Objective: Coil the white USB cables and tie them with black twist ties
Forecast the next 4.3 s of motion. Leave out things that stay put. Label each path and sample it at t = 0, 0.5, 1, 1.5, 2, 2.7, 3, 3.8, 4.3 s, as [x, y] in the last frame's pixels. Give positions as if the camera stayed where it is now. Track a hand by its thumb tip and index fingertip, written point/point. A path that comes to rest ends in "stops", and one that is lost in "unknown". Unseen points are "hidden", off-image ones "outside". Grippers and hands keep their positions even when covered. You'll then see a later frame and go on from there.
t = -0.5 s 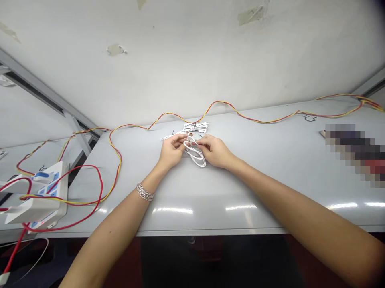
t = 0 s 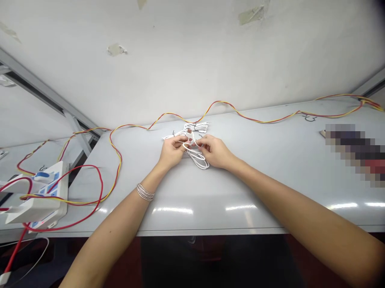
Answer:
white USB cable: [196, 152] [194, 155] [198, 154] [199, 155] [194, 141] [192, 143] stops
left hand: [192, 143]/[190, 142] [194, 148]/[194, 147] [192, 159]/[199, 150] [196, 157]/[196, 154] [195, 143]/[187, 139] [191, 144]/[183, 137] [192, 142]/[187, 137] [186, 133]/[186, 138] [187, 134]/[185, 139]
right hand: [201, 149]/[191, 148] [201, 147]/[195, 149] [201, 143]/[197, 142] [200, 145]/[202, 142] [203, 145]/[201, 140] [201, 147]/[198, 142] unknown

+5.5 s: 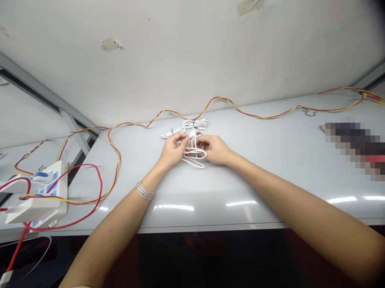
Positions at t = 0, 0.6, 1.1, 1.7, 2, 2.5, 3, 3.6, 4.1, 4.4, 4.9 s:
white USB cable: [193, 150] [193, 151] [187, 145] [197, 143] [198, 144] [199, 144] [194, 138] [192, 137] [200, 145] [203, 146] [202, 141]
left hand: [193, 138]/[190, 139] [194, 138]/[190, 139] [185, 130]/[183, 135] [195, 138]/[196, 141] [191, 145]/[200, 140] [200, 158]/[205, 139] [197, 148]/[198, 136] [196, 147]/[195, 143] [204, 163]/[193, 156] [211, 161]/[193, 161] [203, 146]/[206, 145]
right hand: [192, 153]/[193, 151] [190, 152]/[190, 149] [196, 165]/[186, 144] [188, 149]/[191, 138] [189, 150]/[193, 137] [189, 152]/[193, 133] [192, 148]/[193, 130] [193, 150]/[193, 130] [189, 152]/[189, 135] [189, 150]/[194, 150] [195, 137]/[203, 137]

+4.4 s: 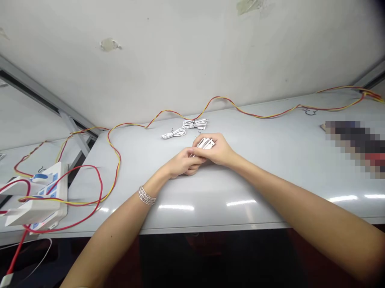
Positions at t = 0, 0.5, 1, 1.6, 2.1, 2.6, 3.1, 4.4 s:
white USB cable: [203, 146] [202, 142] [203, 146] [204, 143] [198, 141] [192, 138] [186, 136] [194, 138]
black twist tie: [198, 133] [198, 133] [198, 133] [198, 133] [198, 133] [201, 134] [192, 142] [189, 144]
left hand: [211, 161]/[193, 161] [203, 146]/[206, 145] [205, 153]/[197, 162] [202, 150]/[201, 152] unknown
right hand: [189, 150]/[194, 150] [195, 137]/[203, 137] [195, 133]/[206, 142] [195, 134]/[202, 140] [203, 138]/[202, 134] [204, 138]/[204, 139] [191, 142]/[194, 144] [187, 149]/[193, 142]

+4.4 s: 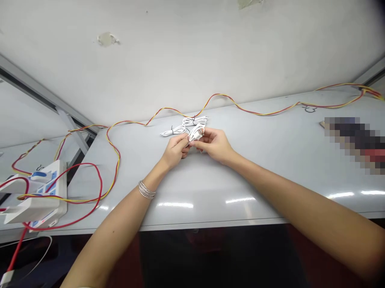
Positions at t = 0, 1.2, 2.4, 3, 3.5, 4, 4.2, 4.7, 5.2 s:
left hand: [195, 139]/[186, 145] [197, 144]/[190, 145] [195, 145]/[193, 146] [199, 146]/[193, 145] [198, 144]/[190, 143] [197, 144]/[189, 141] [196, 144]/[189, 141] [194, 144]/[189, 141] [192, 141]/[189, 143]

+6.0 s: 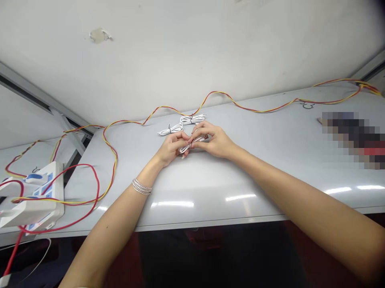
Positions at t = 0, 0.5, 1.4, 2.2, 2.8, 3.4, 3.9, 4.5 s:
white USB cable: [192, 144] [191, 145] [189, 137] stops
left hand: [192, 144]/[189, 142] [193, 141]/[188, 143] [193, 140]/[195, 136] [193, 140]/[195, 136] [194, 141]/[193, 135] stops
right hand: [191, 145]/[190, 143] [191, 145]/[191, 143] [192, 141]/[191, 118] [190, 140]/[193, 140] stops

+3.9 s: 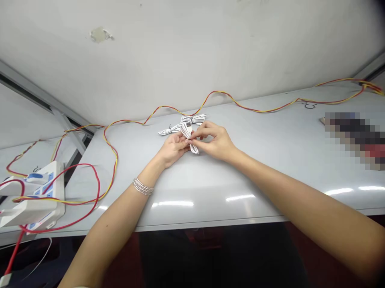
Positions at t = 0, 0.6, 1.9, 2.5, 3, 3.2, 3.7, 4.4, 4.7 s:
left hand: [194, 141]/[194, 135] [195, 141]/[193, 134] [194, 139]/[189, 134] [194, 139]/[189, 132] [194, 138]/[188, 126] [194, 137]/[185, 123] [194, 138]/[185, 124] [192, 138]/[189, 131] [193, 139]/[190, 133]
right hand: [190, 141]/[191, 140] [192, 140]/[193, 139] [194, 138]/[194, 139] [196, 138]/[193, 138] stops

